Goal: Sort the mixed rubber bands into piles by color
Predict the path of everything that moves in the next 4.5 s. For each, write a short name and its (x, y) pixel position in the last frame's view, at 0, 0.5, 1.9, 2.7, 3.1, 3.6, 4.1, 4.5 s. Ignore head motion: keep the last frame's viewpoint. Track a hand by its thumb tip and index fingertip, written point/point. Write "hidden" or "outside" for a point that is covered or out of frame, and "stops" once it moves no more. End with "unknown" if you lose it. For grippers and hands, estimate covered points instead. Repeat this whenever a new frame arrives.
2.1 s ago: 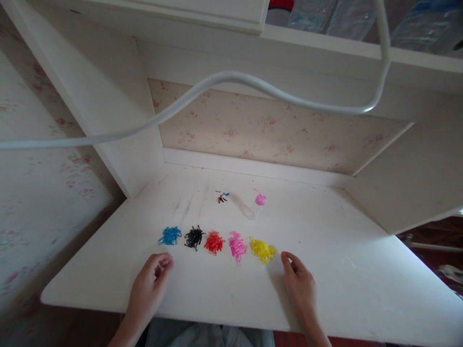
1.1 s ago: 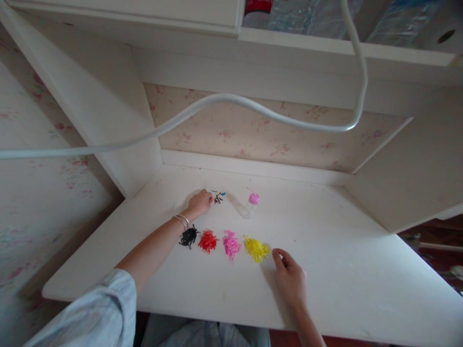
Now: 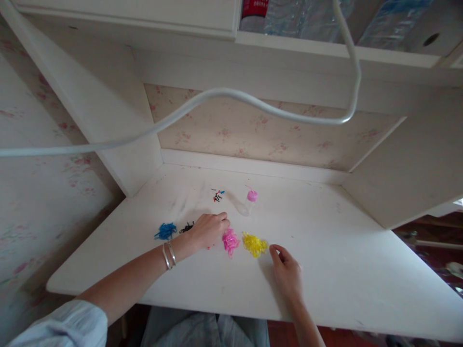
left hand: (225, 228)/(224, 232) (175, 246)/(171, 256) (166, 247)/(155, 265) (170, 249)/(159, 266) (171, 249)/(159, 266) (192, 236)/(185, 246) (215, 203)/(213, 202) (213, 199)/(211, 201)

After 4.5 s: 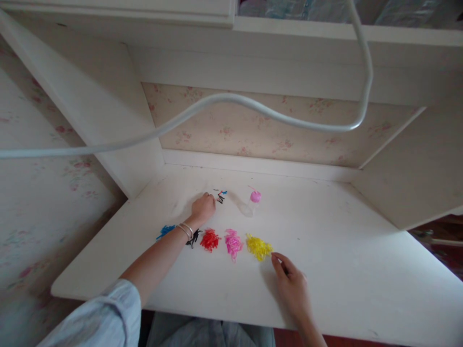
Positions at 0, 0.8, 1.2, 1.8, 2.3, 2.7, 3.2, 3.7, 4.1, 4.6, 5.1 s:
red rubber band: (216, 200) (207, 238) (204, 239) hidden hidden hidden hidden hidden hidden hidden hidden
red rubber band: (221, 194) (221, 194) (221, 194) (221, 194) (220, 194) (219, 194) (218, 194) (214, 228) (215, 235) hidden hidden
left hand: (214, 199)/(213, 202) (206, 242)/(207, 241) (203, 244)/(204, 242) (150, 255)/(151, 252) (152, 259)/(153, 255) (152, 259)/(153, 256) (151, 259)/(153, 256) (154, 259)/(154, 257) (154, 260)/(155, 258) (154, 259)/(156, 256) (209, 217)/(209, 220)
right hand: (275, 257)/(270, 255) (272, 258)/(270, 256) (272, 258)/(270, 256) (258, 249)/(258, 249) (218, 198)/(220, 196) (220, 195)/(223, 192) (220, 192)/(223, 194) (215, 230)/(216, 234) (219, 237)/(222, 244) (228, 240)/(225, 236) (260, 269)/(256, 265)

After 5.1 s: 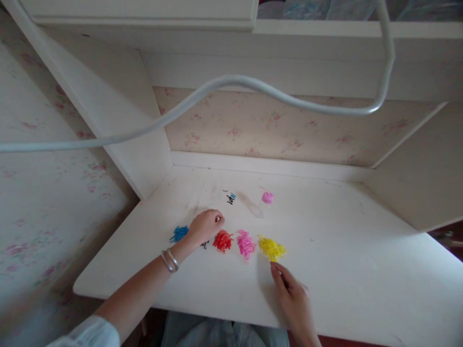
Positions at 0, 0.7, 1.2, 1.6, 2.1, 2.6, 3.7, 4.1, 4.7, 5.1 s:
black rubber band: (229, 199) (229, 199) (199, 235) (196, 241) hidden hidden hidden hidden hidden hidden
black rubber band: hidden hidden hidden (230, 201) (230, 201) (230, 201) (206, 237) (202, 247) (201, 250) (201, 250)
left hand: (222, 218)/(222, 221) (227, 201)/(226, 203) (199, 234)/(199, 234) (194, 242)/(196, 242) (176, 261)/(177, 258) (176, 265)/(178, 261) (179, 265)/(180, 261) (179, 265)/(180, 261) (180, 266)/(181, 262) (197, 265)/(200, 258)
right hand: (276, 271)/(271, 268) (275, 268)/(269, 266) (272, 270)/(267, 267) (270, 269)/(267, 266) (249, 244)/(245, 245) (231, 203)/(234, 202) (208, 237)/(211, 243) (205, 250)/(208, 254) (225, 266)/(222, 270) (244, 268)/(240, 268)

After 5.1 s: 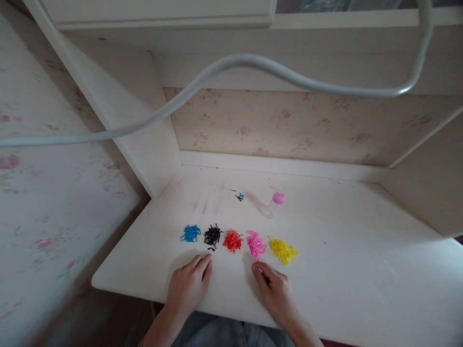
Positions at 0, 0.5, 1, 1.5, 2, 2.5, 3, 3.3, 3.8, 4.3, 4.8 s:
black rubber band: (239, 199) (239, 199) (239, 196) (225, 200) (200, 246) (208, 248) (211, 249) (211, 247) (213, 248) hidden hidden
left hand: (208, 264)/(211, 257) (220, 240)/(220, 243) (243, 200)/(239, 200) (225, 202)/(224, 204) (200, 253)/(199, 251) (209, 253)/(209, 252) (210, 256)/(211, 254) (210, 255)/(212, 251) (210, 259)/(213, 252) (208, 259)/(212, 254) (208, 260)/(212, 257)
right hand: (255, 268)/(251, 268) (257, 267)/(251, 269) (258, 264)/(252, 267) (259, 267)/(253, 270) (258, 270)/(252, 271) (257, 267)/(251, 270) (256, 267)/(251, 269) (255, 267)/(250, 269) (244, 214)/(242, 217) (243, 197)/(245, 200) (240, 204)/(239, 208)

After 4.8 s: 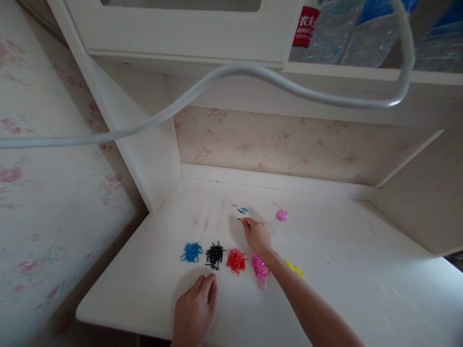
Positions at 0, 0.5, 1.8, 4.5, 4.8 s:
black rubber band: (240, 220) (213, 264) hidden hidden hidden
left hand: (211, 285)/(215, 281) (210, 288)/(216, 287) (232, 239)/(231, 241) (198, 283)/(196, 280) (197, 290)/(198, 283)
right hand: (243, 222)/(242, 226) (220, 271)/(217, 271) unknown

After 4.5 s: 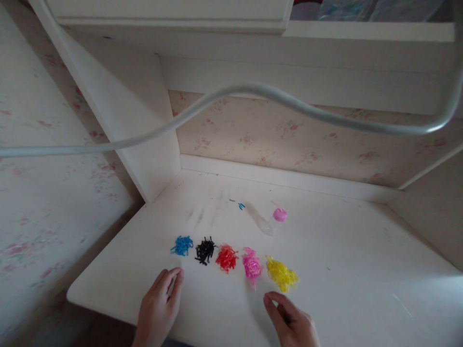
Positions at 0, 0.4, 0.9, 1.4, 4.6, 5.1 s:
black rubber band: (232, 200) (232, 200) (225, 202) (199, 256) hidden hidden
blue rubber band: (240, 207) (240, 207) (240, 207) (240, 207) (241, 204) (223, 207)
left hand: (183, 277)/(183, 273) (182, 284)/(184, 277) (183, 285)/(186, 277) (184, 285)/(188, 278) (245, 204)/(240, 204) (222, 207)/(219, 209)
right hand: (267, 299)/(262, 303) (234, 216)/(233, 214) (225, 203)/(229, 205) (204, 257)/(205, 267) unknown

